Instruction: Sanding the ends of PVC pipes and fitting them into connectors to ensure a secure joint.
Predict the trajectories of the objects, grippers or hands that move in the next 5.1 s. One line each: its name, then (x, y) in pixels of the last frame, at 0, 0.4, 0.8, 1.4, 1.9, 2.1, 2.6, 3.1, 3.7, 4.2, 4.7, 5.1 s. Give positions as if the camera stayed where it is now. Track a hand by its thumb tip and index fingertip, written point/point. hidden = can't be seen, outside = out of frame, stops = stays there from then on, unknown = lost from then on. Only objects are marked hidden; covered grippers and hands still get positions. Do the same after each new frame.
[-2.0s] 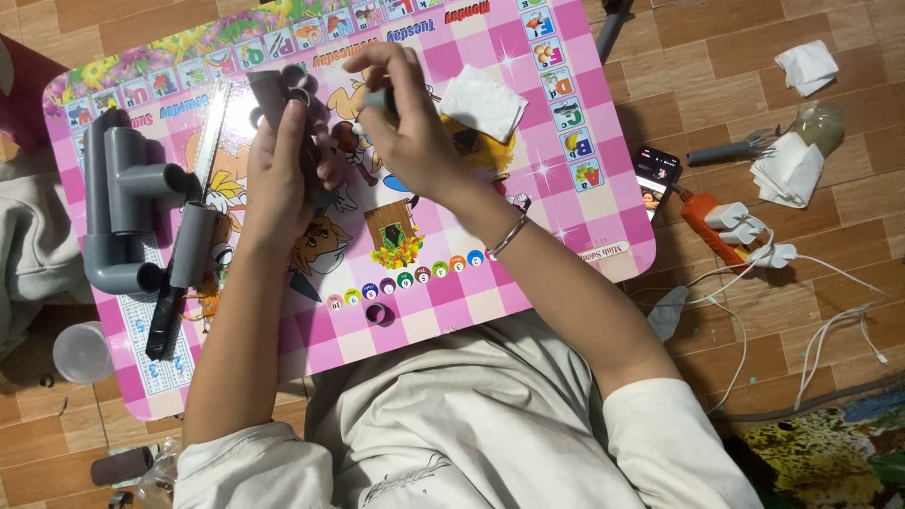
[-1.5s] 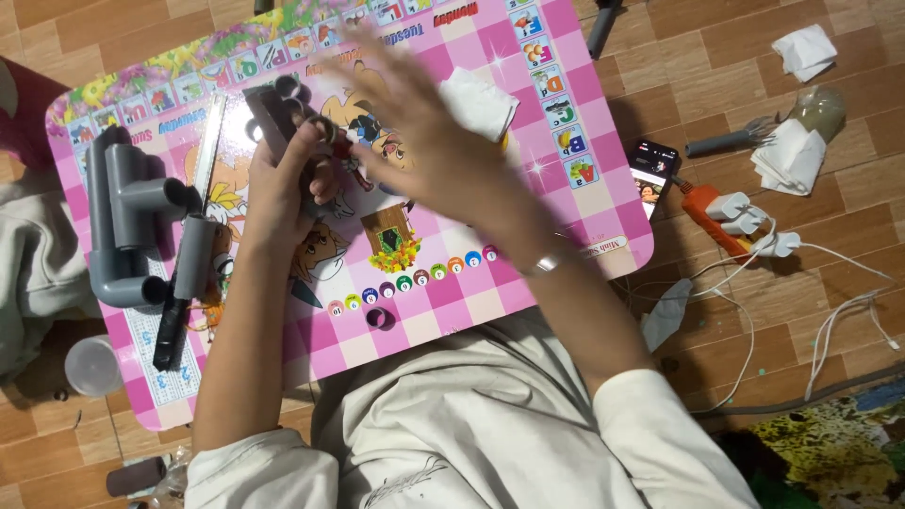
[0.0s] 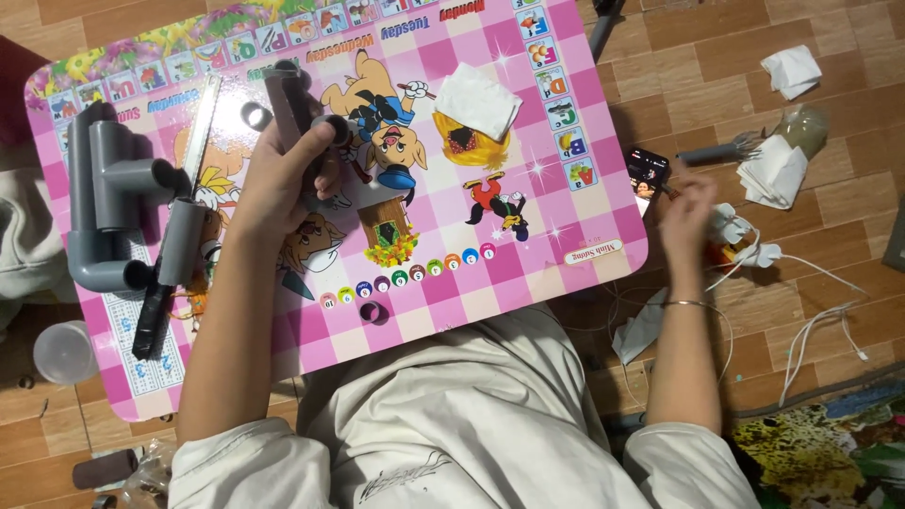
gray PVC pipe wrapped in brown sandpaper: (296, 130) (298, 128) (306, 138) (298, 138) (296, 116) (300, 118) (299, 126) (317, 124) (307, 111) (313, 125) (302, 120) (316, 119)
short gray PVC pipe piece: (334, 130) (334, 129) (343, 135) (330, 87) (306, 147) (308, 133) (313, 153) (305, 155) (299, 161) (303, 120) (311, 142) (289, 165)
left hand: (329, 125)/(317, 118) (335, 133)/(323, 113) (363, 160)/(316, 104) (257, 115)/(318, 129) (265, 111)/(315, 88) (275, 112)/(326, 102) (273, 107)/(314, 84) (292, 114)/(333, 96) (240, 106)/(318, 86) (231, 112)/(326, 99) (217, 110)/(313, 81) (230, 117)/(330, 89)
right hand: (690, 196)/(693, 176) (660, 34)/(653, 34) (349, 152)/(343, 140) (332, 118)/(325, 58) (314, 163)/(286, 132) (314, 151)/(290, 114) (316, 171)/(297, 144) (305, 162)/(297, 140) (298, 169)/(285, 141) (296, 130)/(289, 103) (310, 152)/(299, 120) (287, 173)/(270, 144)

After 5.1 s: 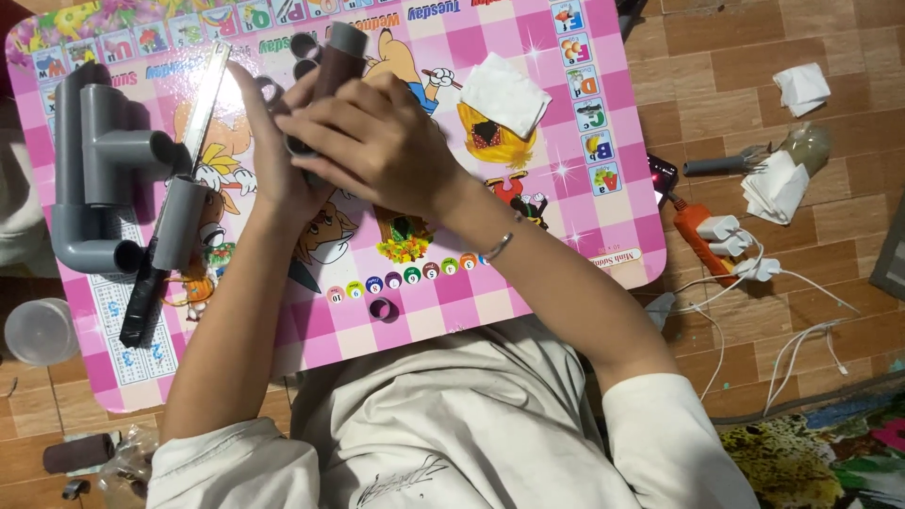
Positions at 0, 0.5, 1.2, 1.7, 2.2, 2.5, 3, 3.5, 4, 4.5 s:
gray PVC pipe wrapped in brown sandpaper: (331, 93) (326, 111) (338, 104) (333, 106) (327, 104) (325, 101) (319, 86) (314, 85) (308, 86) (303, 86)
short gray PVC pipe piece: (300, 143) (320, 82) (333, 90) (346, 63) (320, 96) (318, 89) (288, 119) (281, 120) (277, 119) (273, 119)
left hand: (237, 84)/(346, 61) (225, 78)/(337, 97) (259, 69)/(353, 108) (270, 62)/(361, 81) (254, 65)/(340, 99) (253, 59)/(334, 94) (247, 47)/(345, 62) (287, 59)/(326, 70) (282, 63)/(324, 73) (279, 72)/(318, 74)
right hand: (296, 151)/(280, 118) (309, 99)/(299, 56) (323, 109)/(318, 67) (336, 79)/(330, 33) (312, 105)/(304, 66) (315, 98)/(307, 49) (292, 135)/(275, 93) (287, 134)/(274, 97) (281, 132)/(272, 95) (277, 130)/(268, 92)

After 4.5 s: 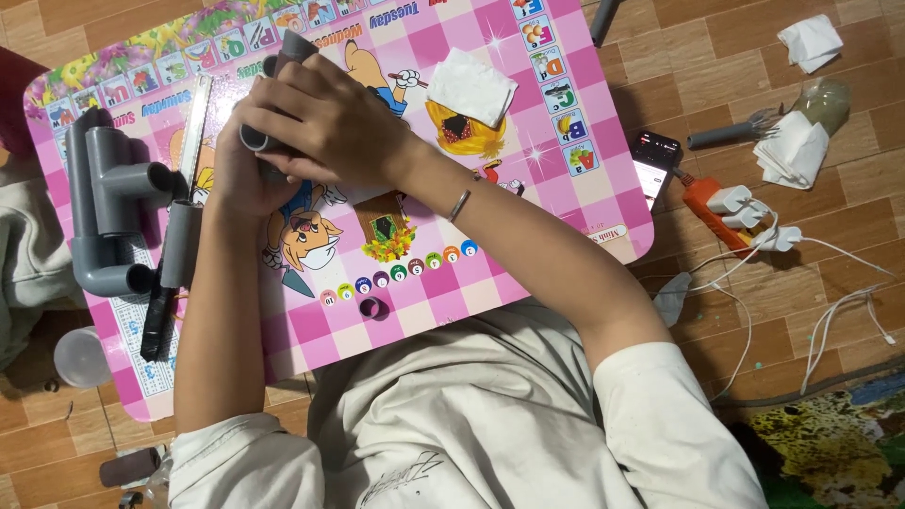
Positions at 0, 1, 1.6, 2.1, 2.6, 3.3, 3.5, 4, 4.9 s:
short gray PVC pipe piece: (254, 136) (281, 120) (287, 128) (291, 128) (288, 129) (286, 133) (284, 134) (287, 133) (272, 130)
left hand: (261, 94)/(297, 92) (288, 111)/(288, 64) (295, 120)/(289, 55) (293, 118)/(291, 55) (286, 113)/(292, 56) (263, 99)/(293, 54) (259, 99)/(295, 54) (308, 135)/(298, 61) (288, 122)/(298, 68)
right hand: (261, 145)/(245, 112) (281, 133)/(272, 109) (292, 149)/(283, 123) (292, 147)/(283, 119) (288, 150)/(281, 119) (285, 146)/(288, 118) (289, 148)/(285, 119) (291, 146)/(287, 121) (625, 227)/(640, 206)

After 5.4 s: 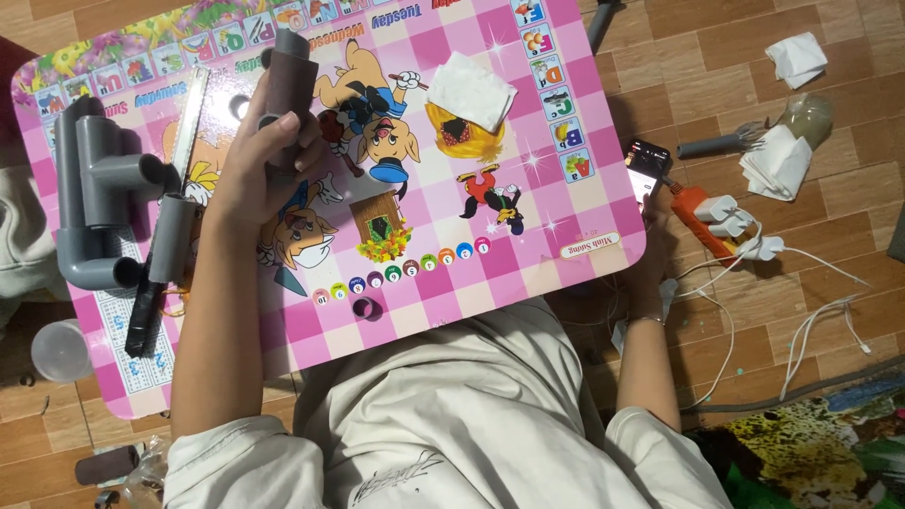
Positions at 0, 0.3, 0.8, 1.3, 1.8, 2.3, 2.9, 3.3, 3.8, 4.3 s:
short gray PVC pipe piece: (271, 126) (270, 124) (269, 125) (265, 125) (268, 126) (272, 127) (286, 137) (287, 142) (277, 120) (277, 131)
left hand: (291, 120)/(303, 64) (290, 119)/(301, 63) (288, 121)/(300, 64) (285, 120)/(298, 63) (295, 132)/(302, 92) (292, 132)/(298, 65) (291, 128)/(294, 54) (290, 135)/(288, 55) (295, 121)/(285, 54) (200, 85)/(291, 44)
right hand: (609, 223)/(636, 206) (612, 224)/(640, 197) (667, 218)/(669, 201) (692, 254)/(638, 268) (288, 143)/(225, 97) (284, 152)/(274, 112) (283, 157)/(275, 122) (283, 165)/(271, 131) (286, 146)/(265, 108) (286, 144)/(260, 117)

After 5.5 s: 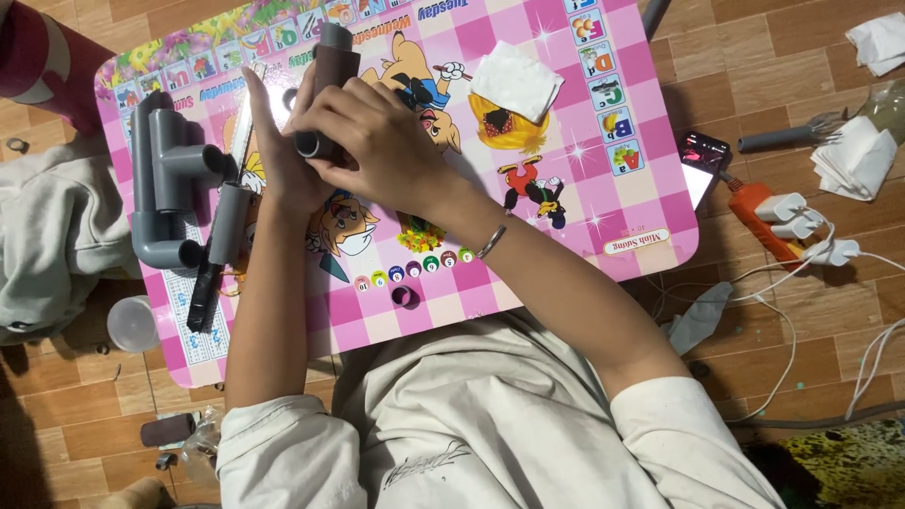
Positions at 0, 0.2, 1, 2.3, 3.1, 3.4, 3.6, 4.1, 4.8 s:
short gray PVC pipe piece: (308, 143) (309, 144) (323, 112) (319, 142) hidden hidden hidden hidden hidden
left hand: (246, 85)/(331, 51) (248, 87)/(333, 50) (246, 85)/(343, 53) (326, 120)/(337, 58) (322, 109)/(333, 50) (317, 113)/(333, 56) stops
right hand: (318, 153)/(297, 130) (318, 155)/(298, 130) (329, 122)/(313, 96) (320, 146)/(290, 100) (887, 195)/(846, 161) (659, 212)/(691, 187) (627, 239)/(709, 213) (628, 236)/(703, 207) (627, 233)/(689, 203)

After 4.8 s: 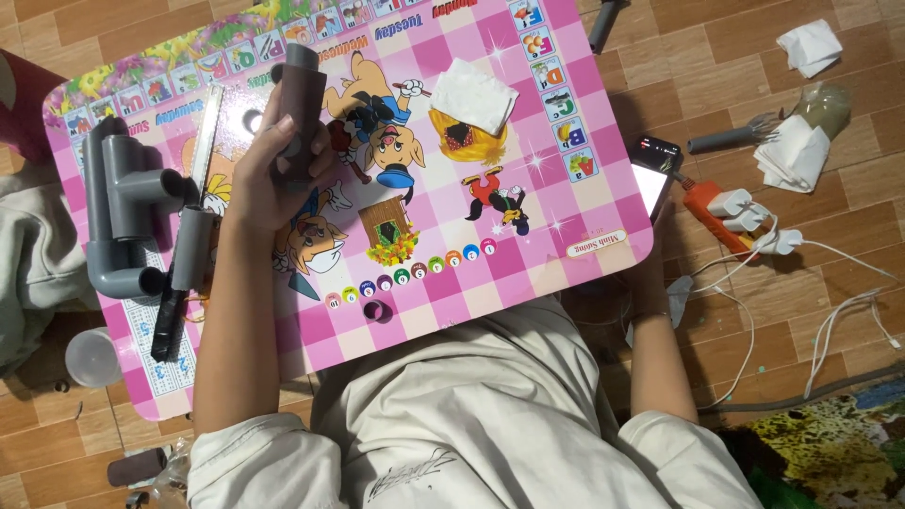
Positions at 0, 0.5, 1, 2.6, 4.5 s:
gray PVC pipe wrapped in brown sandpaper: (297, 116) (300, 116) (300, 117) (308, 122) (498, 250)
left hand: (289, 124)/(307, 72) (290, 122)/(312, 72) (285, 122)/(302, 61) (315, 142)/(313, 72) unknown
right hand: (596, 233)/(650, 202) (597, 227)/(643, 197) (619, 219)/(655, 176) (669, 188)/(661, 181) (479, 252)/(466, 247)

